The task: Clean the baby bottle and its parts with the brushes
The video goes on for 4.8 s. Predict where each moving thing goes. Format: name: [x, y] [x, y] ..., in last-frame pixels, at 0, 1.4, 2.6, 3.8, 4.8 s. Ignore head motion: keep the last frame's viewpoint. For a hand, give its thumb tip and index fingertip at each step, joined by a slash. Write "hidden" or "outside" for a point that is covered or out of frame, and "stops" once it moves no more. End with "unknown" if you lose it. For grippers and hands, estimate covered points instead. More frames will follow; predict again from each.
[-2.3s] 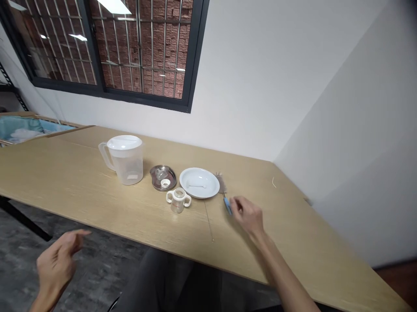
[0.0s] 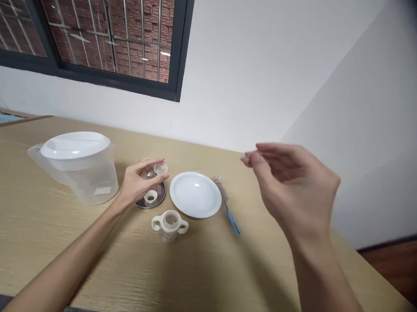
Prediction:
thin wire straw brush: hidden [179, 165] [172, 169] [159, 186] [163, 183]
clear bottle straw with round top: [160, 169] [165, 180] [167, 183] [159, 177] [163, 179]
left hand: [169, 176]/[164, 161] [169, 186]/[165, 174] [170, 188]/[168, 175] [163, 183]/[161, 171] [166, 182]/[164, 172]
right hand: [256, 156]/[259, 149] [201, 154]/[193, 149] [180, 160]/[171, 151] [166, 170]/[161, 166] [167, 168]/[164, 170]

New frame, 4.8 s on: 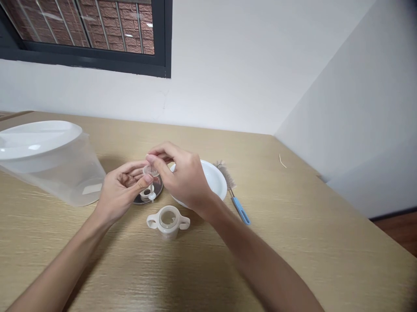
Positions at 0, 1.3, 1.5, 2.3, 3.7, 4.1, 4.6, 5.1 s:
thin wire straw brush: [152, 177] [189, 138] [179, 143] [154, 164] [180, 146] [178, 144] [160, 158] [154, 163]
left hand: [154, 176]/[152, 163] [158, 179]/[155, 164] [159, 180]/[155, 164] [159, 179]/[155, 164] [160, 184]/[158, 167] [157, 181]/[153, 165] [157, 183]/[155, 166] [156, 178]/[154, 164]
right hand: [151, 157]/[148, 161] [242, 87]/[236, 95] [217, 101]/[211, 110] [159, 144]/[158, 148] [228, 101]/[220, 105] [225, 100]/[224, 102] [183, 130]/[180, 131] [158, 149]/[156, 152]

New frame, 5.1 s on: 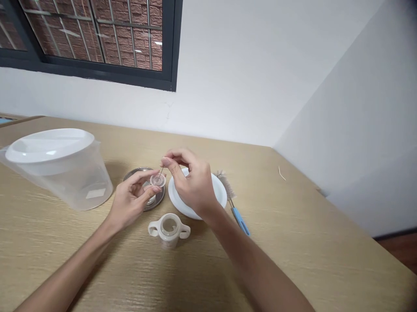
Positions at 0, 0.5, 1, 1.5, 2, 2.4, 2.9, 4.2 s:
thin wire straw brush: [161, 172] [159, 177] [160, 175] [171, 167] [199, 155] [190, 160] [172, 171] [165, 174]
left hand: [161, 186]/[159, 172] [158, 183]/[158, 171] [156, 182]/[162, 170] [158, 187]/[164, 174] [162, 189]/[168, 180] [161, 190]/[167, 179] [161, 187]/[166, 175] [157, 186]/[163, 173]
right hand: [166, 159]/[163, 162] [161, 165]/[158, 169] [162, 162]/[160, 166] [184, 146]/[181, 151] [248, 112]/[243, 118] [216, 127]/[213, 132] [180, 149]/[180, 152] [168, 158]/[166, 162]

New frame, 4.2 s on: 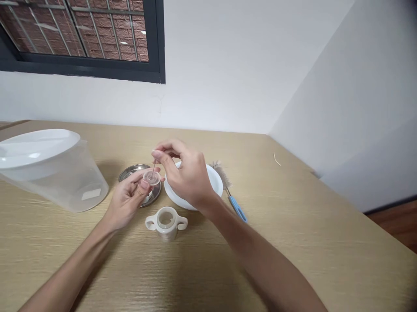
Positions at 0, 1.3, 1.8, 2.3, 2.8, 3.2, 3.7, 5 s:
thin wire straw brush: [154, 168] [172, 147] [172, 146] [164, 154] [152, 165] [146, 171] [158, 161] [167, 149]
left hand: [149, 181]/[155, 168] [149, 183]/[155, 170] [150, 184]/[156, 172] [149, 182]/[155, 170] [147, 180]/[153, 168] [141, 176]/[151, 165] [149, 180]/[155, 168] [147, 182]/[154, 169]
right hand: [156, 152]/[154, 156] [203, 107]/[200, 113] [206, 107]/[201, 113] [185, 121]/[181, 127] [156, 151]/[155, 155] [148, 162]/[145, 165] [164, 145]/[163, 147] [194, 116]/[192, 120]

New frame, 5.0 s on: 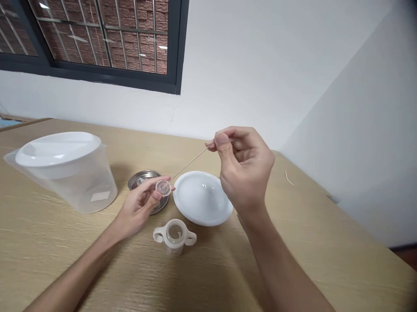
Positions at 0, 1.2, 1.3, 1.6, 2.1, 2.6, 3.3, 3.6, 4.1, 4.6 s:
thin wire straw brush: [190, 163] [176, 171] [175, 171] [179, 169] [198, 163] [190, 161] [167, 176] [164, 180] [169, 176] [179, 169]
right hand: [221, 134]/[219, 137] [185, 155]/[184, 157] [188, 153]/[186, 156] [196, 149]/[195, 151] [259, 119]/[262, 121] [229, 131]/[229, 132] [173, 163]/[172, 166] [167, 171]/[165, 176] [174, 162]/[173, 167] [195, 150]/[192, 153]

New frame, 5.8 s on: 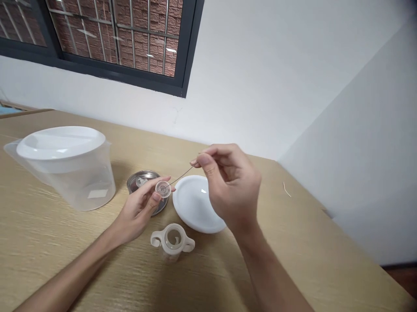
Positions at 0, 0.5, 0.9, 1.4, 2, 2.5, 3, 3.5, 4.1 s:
thin wire straw brush: [182, 175] [169, 179] [165, 180] [185, 174] [188, 172] [198, 168] [192, 171] [188, 172] [184, 174]
right hand: [205, 154]/[204, 156] [174, 169]/[172, 172] [170, 172]/[166, 176] [203, 155]/[200, 158] [216, 149]/[215, 150] [244, 139]/[244, 139] [226, 146]/[225, 148] [168, 175]/[163, 178] [204, 155]/[201, 157]

